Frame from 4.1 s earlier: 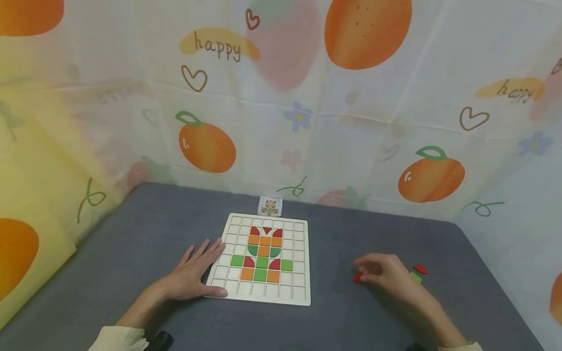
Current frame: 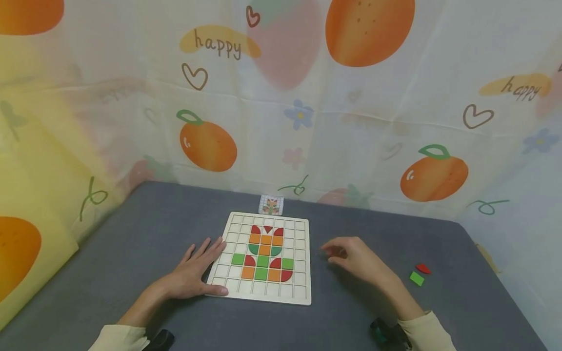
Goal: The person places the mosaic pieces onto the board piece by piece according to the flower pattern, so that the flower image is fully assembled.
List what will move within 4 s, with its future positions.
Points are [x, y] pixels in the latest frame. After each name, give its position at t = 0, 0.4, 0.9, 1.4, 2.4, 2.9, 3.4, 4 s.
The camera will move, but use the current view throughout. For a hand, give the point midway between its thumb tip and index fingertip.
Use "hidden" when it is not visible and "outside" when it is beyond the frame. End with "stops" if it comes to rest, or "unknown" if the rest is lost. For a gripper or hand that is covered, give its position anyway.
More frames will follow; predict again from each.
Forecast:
red quarter-circle mosaic piece: [423, 269] [423, 269] [422, 268] [422, 268] [386, 256] [356, 251] [334, 249] [305, 248]
right hand: [320, 255] [362, 255] [403, 262] [413, 264] [376, 253] [349, 246] [326, 244] [298, 244]

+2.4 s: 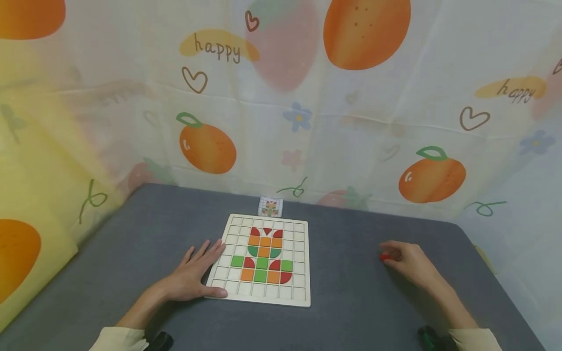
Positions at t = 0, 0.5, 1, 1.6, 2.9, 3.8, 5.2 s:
red quarter-circle mosaic piece: [385, 257] [355, 252] [333, 250] [305, 250] [237, 269] stops
right hand: [375, 254] [348, 248] [325, 245] [297, 246] [231, 264] [229, 265] [233, 261]

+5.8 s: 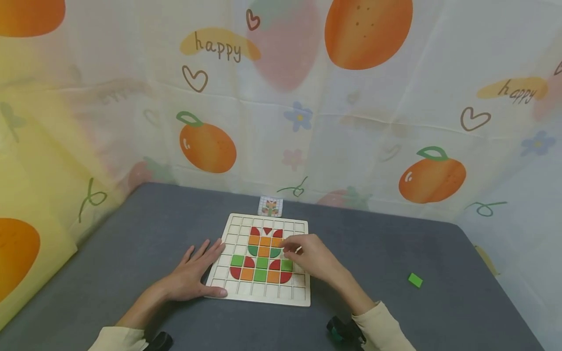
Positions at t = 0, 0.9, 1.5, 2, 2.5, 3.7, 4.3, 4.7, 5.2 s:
green square mosaic piece: [415, 280] [415, 280] [415, 280] [419, 282] [400, 278] [321, 273] [304, 271] [286, 272] [268, 282]
right hand: [276, 251] [359, 255] [398, 268] [409, 280] [392, 271] [314, 268] [298, 266] [278, 267] [261, 277]

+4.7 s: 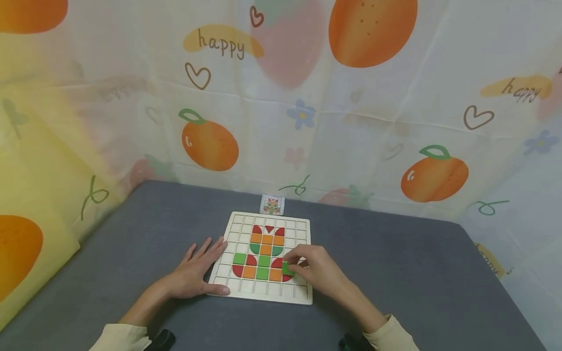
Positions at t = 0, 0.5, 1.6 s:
green square mosaic piece: [288, 269] [271, 279] [260, 287]
right hand: [280, 265] [263, 275] [253, 281]

